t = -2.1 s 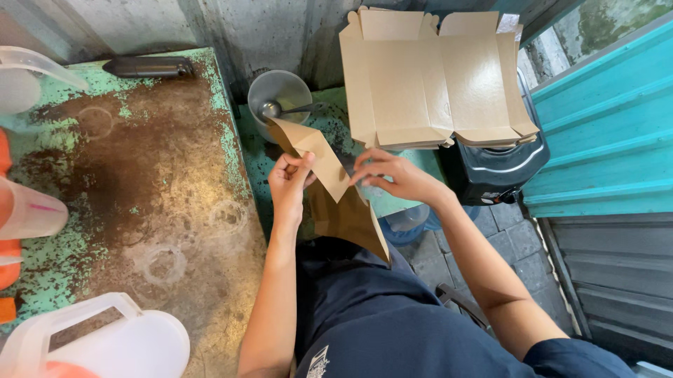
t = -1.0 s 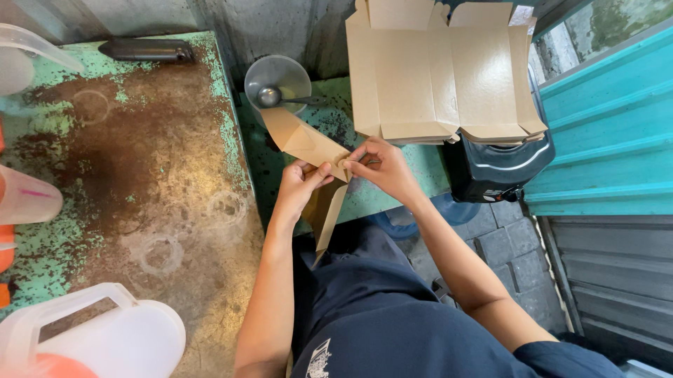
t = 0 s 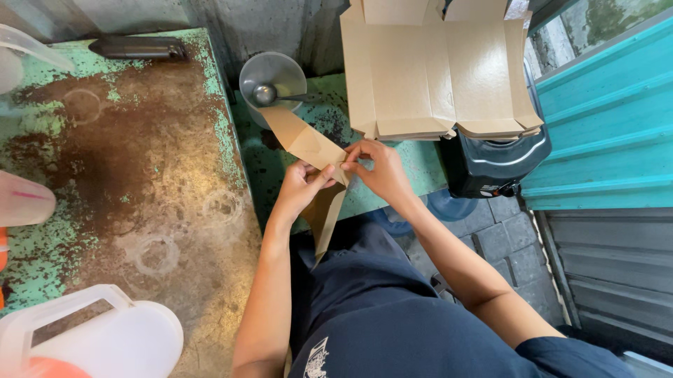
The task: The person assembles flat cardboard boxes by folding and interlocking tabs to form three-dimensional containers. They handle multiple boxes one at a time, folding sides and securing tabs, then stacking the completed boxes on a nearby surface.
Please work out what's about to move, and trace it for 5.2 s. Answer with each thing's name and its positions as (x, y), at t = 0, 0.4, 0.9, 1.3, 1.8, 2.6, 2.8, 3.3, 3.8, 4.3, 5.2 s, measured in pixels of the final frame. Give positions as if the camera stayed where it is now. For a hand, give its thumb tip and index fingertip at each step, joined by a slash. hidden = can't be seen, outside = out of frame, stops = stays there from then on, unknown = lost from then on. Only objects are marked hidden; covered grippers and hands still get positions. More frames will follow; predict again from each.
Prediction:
brown cardboard food box: (320, 160) (316, 166) (334, 208) (363, 184) (352, 205) (317, 211) (305, 190) (299, 145) (307, 149) (297, 150) (312, 137)
left hand: (330, 169)/(330, 162) (313, 211)/(316, 182) (255, 201)/(252, 151) (339, 162)/(337, 146) (329, 193)/(328, 187) (294, 246)/(301, 237) (303, 229)/(304, 220) (334, 191)/(326, 185) (328, 187)/(326, 184) (330, 181)/(331, 180) (338, 180)/(341, 179)
right hand: (344, 165)/(350, 160) (371, 168)/(364, 160) (387, 177)/(383, 174) (356, 166)/(358, 161) (344, 187)/(333, 175) (345, 204)/(348, 204) (327, 170)/(329, 172) (338, 187)/(339, 177) (344, 188)/(347, 188) (352, 192)/(348, 192) (355, 179)/(357, 185)

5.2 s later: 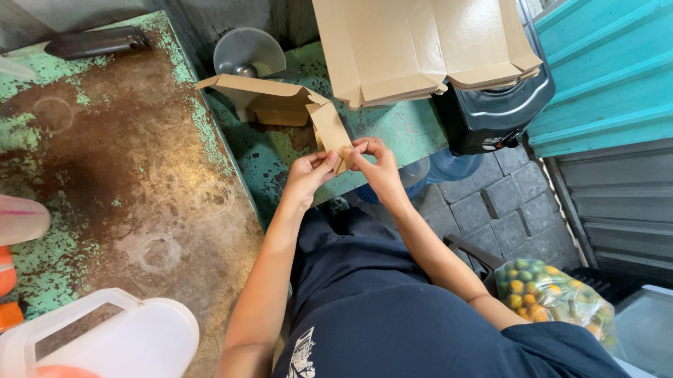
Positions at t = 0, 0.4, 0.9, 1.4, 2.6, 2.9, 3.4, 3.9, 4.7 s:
brown cardboard food box: (300, 113) (302, 114) (298, 115) (298, 118) (304, 135) (305, 134) (312, 131) (312, 132) (316, 188)
left hand: (333, 155)/(336, 154) (336, 157)/(334, 158) (325, 144)/(325, 148) (326, 147)/(325, 149) (321, 156)/(318, 152) (320, 154)/(323, 153) (324, 152)/(320, 153) (327, 153)/(323, 147) (282, 237)/(291, 224)
right hand: (350, 152)/(352, 157) (347, 156)/(352, 160) (345, 159)/(348, 160) (337, 162)/(343, 159) (335, 150)/(339, 157) (337, 150)/(343, 156) (340, 149)/(342, 155) (339, 148)/(340, 154) (360, 161)/(343, 170)

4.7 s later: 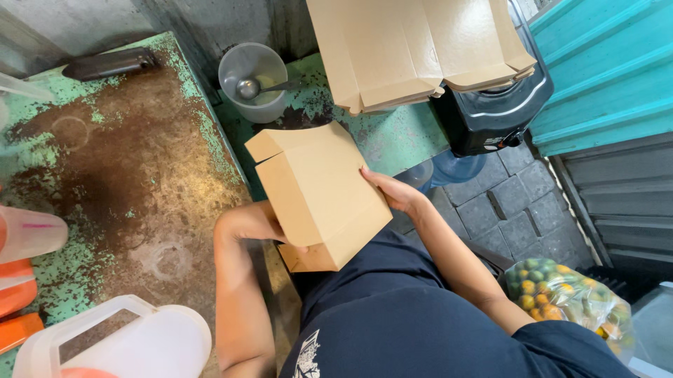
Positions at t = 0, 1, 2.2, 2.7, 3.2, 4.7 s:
brown cardboard food box: (321, 194) (333, 182) (341, 184) (333, 177) (326, 187) (322, 191)
left hand: (289, 243)/(298, 230) (315, 152)/(299, 169) (337, 158)/(313, 122) (306, 149)/(307, 131) (301, 144)/(297, 138) (314, 143)/(310, 140)
right hand: (364, 166)/(347, 176) (349, 192)/(360, 172) (340, 151)/(339, 148) (344, 125)/(344, 109) (338, 126)/(340, 116) (343, 152)/(333, 143)

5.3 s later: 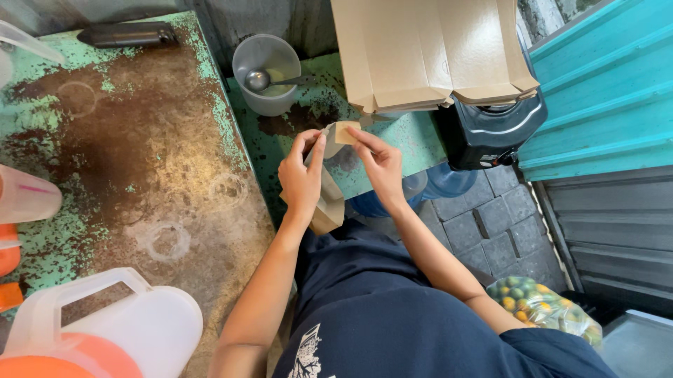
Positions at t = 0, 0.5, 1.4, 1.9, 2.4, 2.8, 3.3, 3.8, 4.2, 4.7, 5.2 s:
brown cardboard food box: (328, 184) (334, 182) (343, 181) (344, 181) (342, 181) (341, 181) (342, 183) (341, 183) (341, 182) (337, 185) (340, 188)
left hand: (322, 138)/(318, 134) (322, 140)/(322, 135) (329, 145)/(326, 147) (332, 148)/(327, 151) (331, 150)/(325, 151) (331, 151)/(327, 149) (333, 153)/(328, 150) (335, 155)/(326, 136) (334, 154)/(326, 136) (337, 156)/(330, 153) (341, 160)/(337, 156)
right hand: (357, 144)/(351, 129) (352, 139)/(358, 128) (343, 146)/(355, 127) (344, 148)/(355, 131) (344, 148)/(354, 130) (343, 150)/(355, 130) (343, 151)/(356, 126) (341, 154)/(357, 124) (341, 154)/(353, 124) (337, 159)/(349, 130) (342, 155)/(347, 133)

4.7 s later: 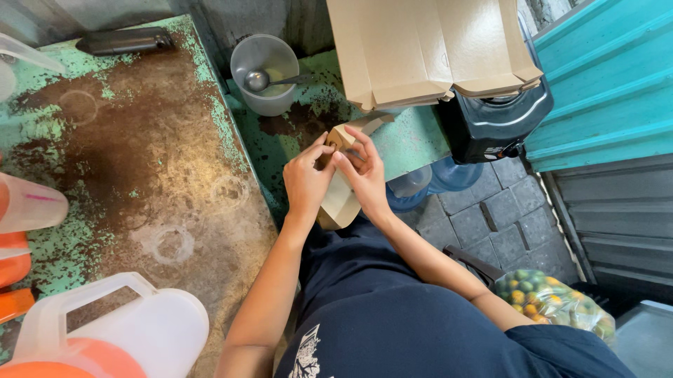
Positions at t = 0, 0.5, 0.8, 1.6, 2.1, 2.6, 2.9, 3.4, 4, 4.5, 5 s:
brown cardboard food box: (339, 183) (342, 185) (343, 185) (339, 182) (340, 183) (340, 183) (339, 184) (342, 183) (342, 189) (338, 191) (339, 199)
left hand: (338, 154)/(330, 151) (342, 157)/(338, 154) (344, 159)/(339, 155) (337, 152)/(330, 150) (339, 155)/(333, 152) (336, 156)/(330, 155) (335, 160)/(327, 157) (340, 156)/(332, 156) (347, 174)/(337, 149) (331, 150)/(327, 156) (337, 171)/(340, 167)
right hand: (337, 157)/(349, 128) (343, 152)/(348, 130) (346, 153)/(349, 130) (343, 153)/(355, 121) (344, 154)/(371, 115) (347, 154)/(366, 122) (348, 153)/(373, 117) (348, 150)/(372, 112) (343, 156)/(337, 124) (355, 163)/(358, 154) (350, 174)/(351, 165)

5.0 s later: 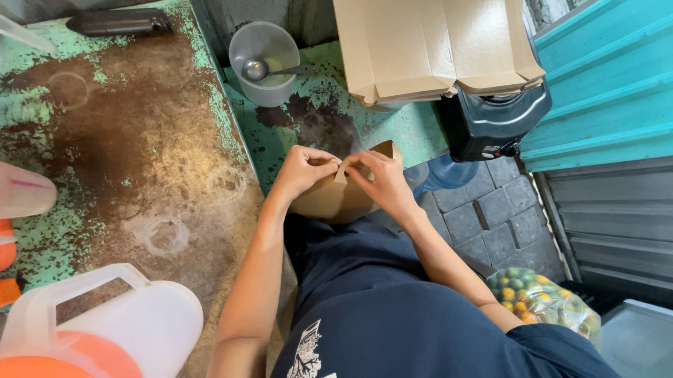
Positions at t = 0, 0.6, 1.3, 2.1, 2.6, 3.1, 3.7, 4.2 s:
brown cardboard food box: (336, 194) (340, 195) (342, 195) (340, 194) (348, 191) (346, 190) (363, 175) (336, 176)
left hand: (335, 165)/(338, 161) (339, 163)/(341, 166) (342, 164)/(344, 167) (344, 163)/(346, 169) (343, 163)/(347, 170) (343, 166)/(347, 171) (331, 154)/(327, 153) (327, 154)/(331, 152)
right hand: (350, 169)/(351, 160) (351, 172)/(352, 165) (353, 174)/(354, 167) (355, 172)/(356, 169) (358, 165)/(356, 161) (353, 164)/(356, 162) (426, 133)/(417, 143) (388, 142)/(391, 128)

